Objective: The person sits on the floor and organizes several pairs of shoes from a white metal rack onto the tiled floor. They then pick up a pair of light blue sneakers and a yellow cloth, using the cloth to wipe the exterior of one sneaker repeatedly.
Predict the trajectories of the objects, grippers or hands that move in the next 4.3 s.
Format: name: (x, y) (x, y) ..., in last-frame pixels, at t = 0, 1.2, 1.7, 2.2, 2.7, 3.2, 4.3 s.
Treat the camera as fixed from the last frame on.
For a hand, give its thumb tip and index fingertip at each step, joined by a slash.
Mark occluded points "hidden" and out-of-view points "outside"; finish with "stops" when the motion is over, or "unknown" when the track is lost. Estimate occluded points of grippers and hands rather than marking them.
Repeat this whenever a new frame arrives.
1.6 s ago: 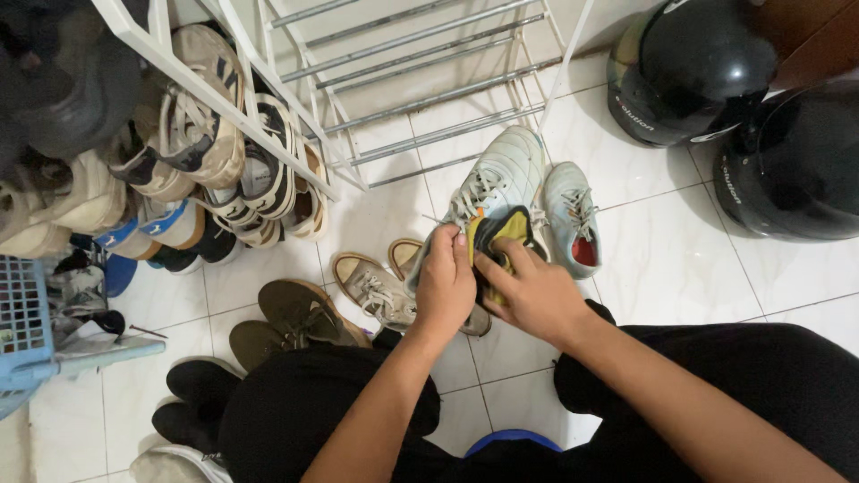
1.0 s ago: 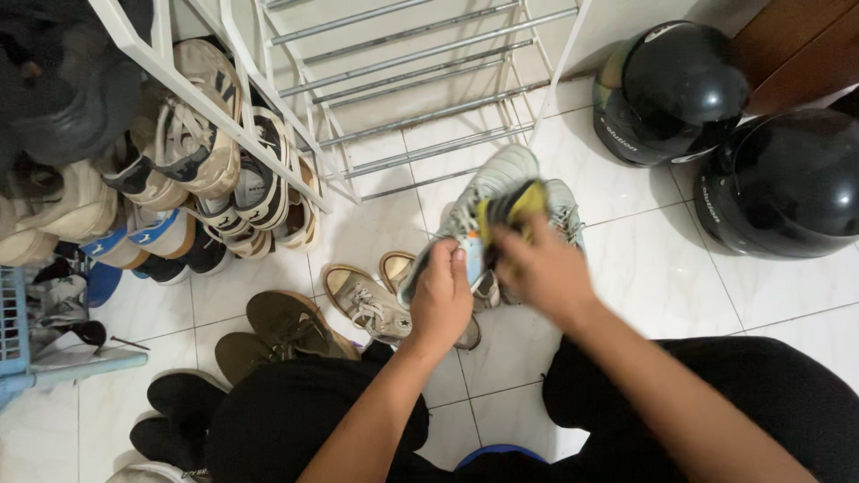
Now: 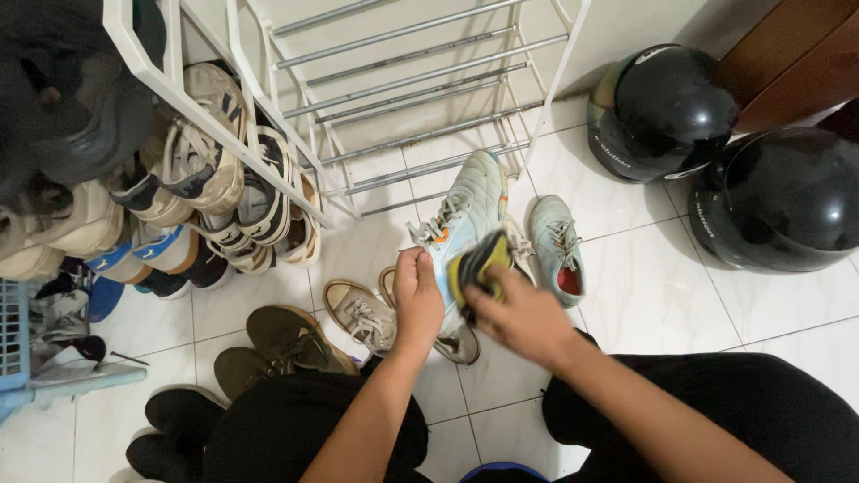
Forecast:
light blue sneaker: (466, 228) (476, 225) (478, 237) (483, 226) (475, 224) (478, 240) (482, 234)
yellow and gray cloth: (481, 271) (489, 280) (552, 208) (524, 229) (531, 227) (534, 202) (523, 217)
left hand: (424, 255)/(431, 254) (459, 270)/(455, 259) (487, 288)/(481, 272) (483, 284)/(476, 270) (470, 271)/(463, 261) (453, 259)/(455, 255) (460, 257)/(461, 253)
right hand: (483, 323)/(466, 292) (478, 329)/(473, 298) (536, 242)/(541, 207) (519, 275)/(518, 243) (518, 266)/(522, 231) (526, 245)/(529, 214) (512, 267)/(511, 232)

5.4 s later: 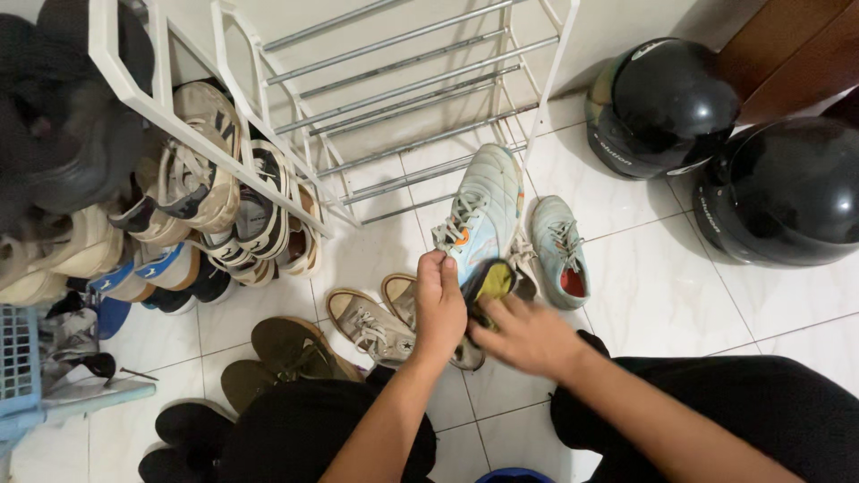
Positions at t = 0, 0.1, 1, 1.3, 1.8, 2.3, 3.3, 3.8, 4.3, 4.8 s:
light blue sneaker: (478, 231) (480, 230) (484, 227) (499, 246) (491, 236) (485, 241) (492, 243) (496, 249) (492, 236) (476, 234)
yellow and gray cloth: (495, 286) (495, 270) (497, 268) (579, 194) (489, 306) (547, 219) (512, 286) (577, 207) (526, 237) (502, 278)
left hand: (448, 261)/(447, 257) (450, 260)/(453, 259) (446, 256)/(452, 253) (462, 264)/(465, 260) (453, 264)/(455, 260) (473, 274)/(472, 266) (488, 287)/(484, 272) (497, 294)/(492, 284) (468, 273)/(470, 266) (447, 264)/(454, 260)
right hand: (486, 343)/(476, 325) (502, 316)/(489, 296) (511, 312)/(494, 295) (562, 229)/(571, 196) (490, 356)/(476, 345) (536, 257)/(541, 223) (502, 319)/(503, 283) (563, 234)/(577, 202) (527, 286)/(522, 259) (497, 322)/(494, 288)

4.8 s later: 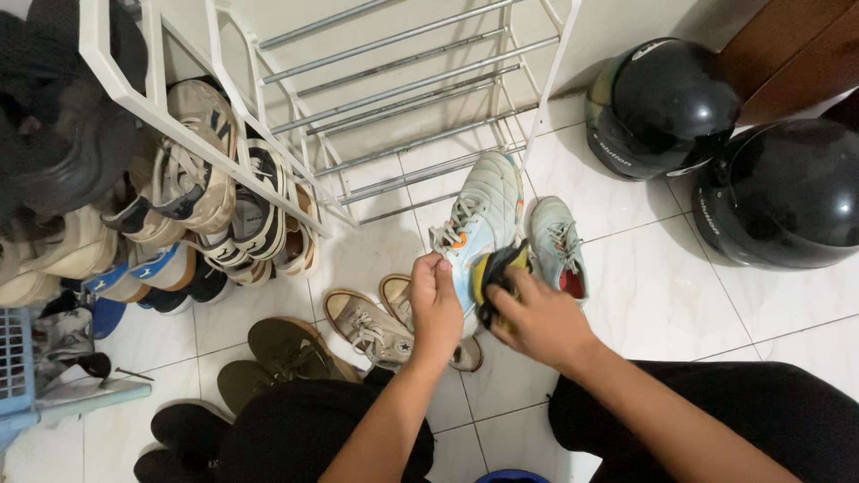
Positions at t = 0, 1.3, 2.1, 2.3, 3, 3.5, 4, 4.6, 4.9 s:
light blue sneaker: (474, 233) (501, 223) (494, 237) (463, 218) (446, 212) (477, 235) (452, 249) (473, 249) (477, 250)
yellow and gray cloth: (499, 278) (566, 211) (525, 215) (491, 270) (483, 269) (518, 222) (492, 286) (491, 275) (494, 287)
left hand: (444, 263)/(451, 260) (508, 311)/(486, 281) (499, 321)/(488, 292) (473, 307)/(463, 267) (450, 281)/(440, 258) (466, 288)/(463, 266) (451, 270)/(448, 262) (456, 295)/(461, 269) (468, 299)/(470, 289)
right hand: (494, 322)/(491, 288) (549, 231)/(568, 207) (516, 264)/(514, 237) (494, 317)/(488, 294) (489, 318)/(482, 293) (524, 256)/(518, 209) (494, 346)/(479, 322) (495, 325)/(484, 299) (503, 340)/(492, 315)

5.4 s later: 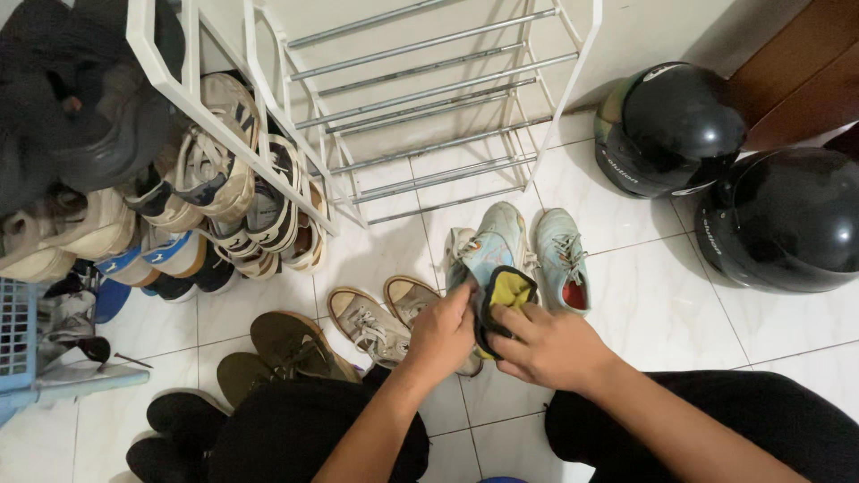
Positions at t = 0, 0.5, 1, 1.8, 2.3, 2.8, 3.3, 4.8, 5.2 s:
light blue sneaker: (486, 258) (489, 256) (503, 224) (469, 228) (468, 276) (460, 291) (461, 302) (460, 289) (456, 286)
yellow and gray cloth: (505, 302) (517, 261) (550, 224) (502, 273) (519, 257) (487, 288) (488, 287) (505, 302) (500, 298)
left hand: (470, 302)/(476, 282) (484, 309)/(485, 288) (483, 317)/(494, 289) (466, 290)/(465, 268) (492, 318)/(481, 277) (455, 298)/(464, 285) (453, 289)/(455, 273) (430, 275)/(433, 267) (437, 282)/(439, 281)
right hand: (505, 365)/(498, 338) (512, 302)/(511, 275) (540, 258)/(550, 232) (496, 320)/(494, 292) (505, 286)/(516, 260) (492, 330)/(480, 297) (491, 339)/(482, 313) (506, 323)/(499, 299) (499, 319)/(504, 299)

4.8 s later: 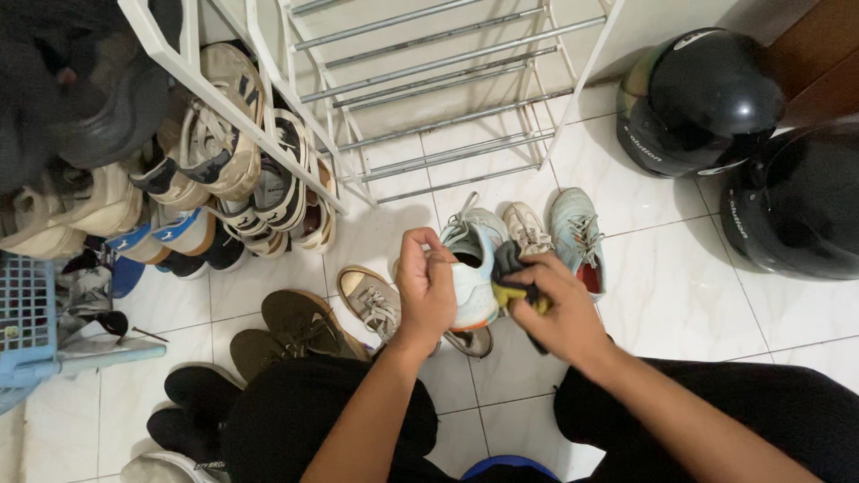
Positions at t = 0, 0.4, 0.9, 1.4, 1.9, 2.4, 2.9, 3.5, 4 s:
light blue sneaker: (470, 268) (465, 265) (463, 249) (473, 232) (479, 252) (478, 254) (492, 267) (502, 259) (508, 260)
yellow and gray cloth: (515, 282) (510, 278) (507, 291) (535, 282) (533, 243) (510, 263) (545, 214) (562, 185) (578, 173)
left hand: (438, 254)/(442, 246) (446, 261)/(448, 260) (446, 261)/(451, 261) (493, 313)/(497, 309) (486, 290)/(445, 226) (454, 274)/(444, 213) (465, 272)/(472, 228) (472, 274)/(480, 236) (491, 276)/(487, 232)
right hand: (516, 304)/(509, 279) (509, 299)/(515, 279) (506, 319)/(506, 292) (502, 275)/(514, 263) (508, 292)/(518, 273) (501, 329)/(509, 310) (530, 270)/(530, 224) (554, 241)/(547, 210) (556, 218)/(559, 188)

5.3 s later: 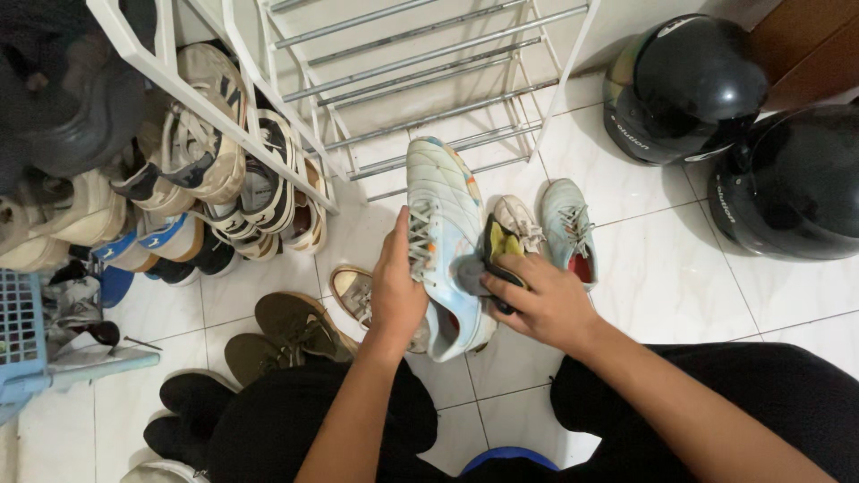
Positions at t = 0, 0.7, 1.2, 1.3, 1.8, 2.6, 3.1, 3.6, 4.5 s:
light blue sneaker: (448, 247) (449, 243) (496, 268) (488, 263) (477, 254) (474, 252) (466, 254) (461, 248) (503, 254)
yellow and gray cloth: (497, 258) (483, 274) (557, 178) (540, 204) (520, 231) (522, 240) (510, 237) (529, 240) (573, 205)
left hand: (427, 263)/(402, 204) (423, 265)/(404, 202) (460, 281)/(462, 224) (460, 268)/(449, 212) (454, 269)/(438, 208) (453, 264)/(440, 205) (444, 263)/(426, 212) (430, 266)/(428, 219) (471, 335)/(451, 231)
right hand: (493, 306)/(488, 279) (485, 330)/(456, 294) (546, 220)/(536, 185) (527, 246)/(518, 207) (519, 280)/(496, 259) (520, 293)/(503, 267) (507, 291)/(492, 260) (519, 288)/(515, 256) (550, 230)/(560, 186)

